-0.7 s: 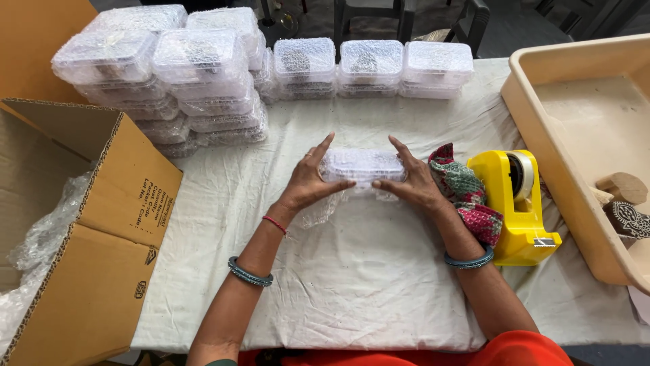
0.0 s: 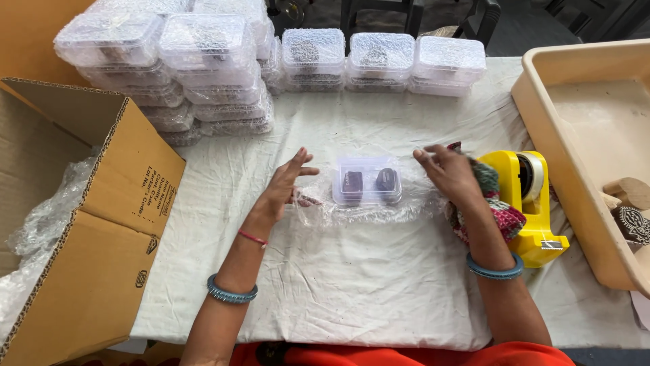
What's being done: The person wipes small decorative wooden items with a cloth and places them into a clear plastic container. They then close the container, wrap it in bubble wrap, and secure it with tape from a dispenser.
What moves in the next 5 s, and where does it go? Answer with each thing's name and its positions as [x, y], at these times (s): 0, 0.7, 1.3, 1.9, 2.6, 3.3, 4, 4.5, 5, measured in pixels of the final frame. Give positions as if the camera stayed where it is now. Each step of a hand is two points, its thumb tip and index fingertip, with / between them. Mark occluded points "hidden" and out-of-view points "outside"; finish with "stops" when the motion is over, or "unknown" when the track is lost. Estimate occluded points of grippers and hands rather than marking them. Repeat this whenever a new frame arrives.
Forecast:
bubble wrap sheet: [366, 197] [355, 195] [361, 197] [364, 194] [364, 190] [367, 190] [377, 187] stops
left hand: [300, 152]/[311, 161] [365, 236]/[356, 194] [293, 176]/[290, 167] [372, 225]/[371, 194] [378, 222]/[373, 188] [367, 193]/[375, 184] [345, 150]/[364, 136] [320, 173]/[324, 178] [342, 176]/[342, 151]
right hand: [414, 154]/[421, 152] [377, 208]/[379, 201] [377, 186]/[386, 188] [378, 184]/[384, 184] [373, 148]/[377, 148] [377, 174]/[382, 159] [374, 192]/[382, 166] stops

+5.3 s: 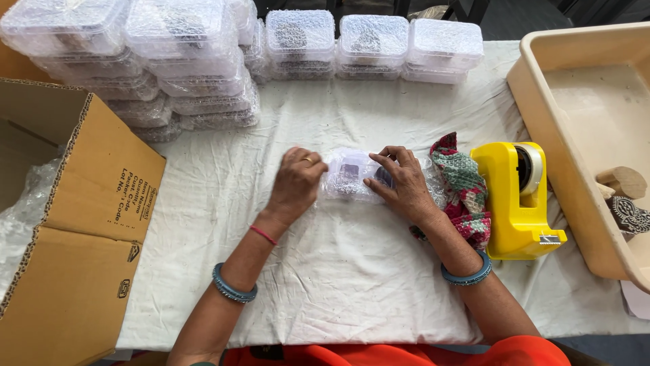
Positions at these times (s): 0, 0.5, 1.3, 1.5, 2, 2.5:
left hand: [318, 171]/[324, 170] [319, 194]/[320, 169] [365, 186]/[367, 153] [363, 182]/[371, 153] [366, 179]/[372, 160] [369, 178]/[376, 160]
right hand: [365, 183]/[371, 157] [365, 182]/[372, 157] [369, 183]/[376, 158] [370, 184]/[379, 162] [373, 181]/[387, 159] [403, 175]/[407, 154]

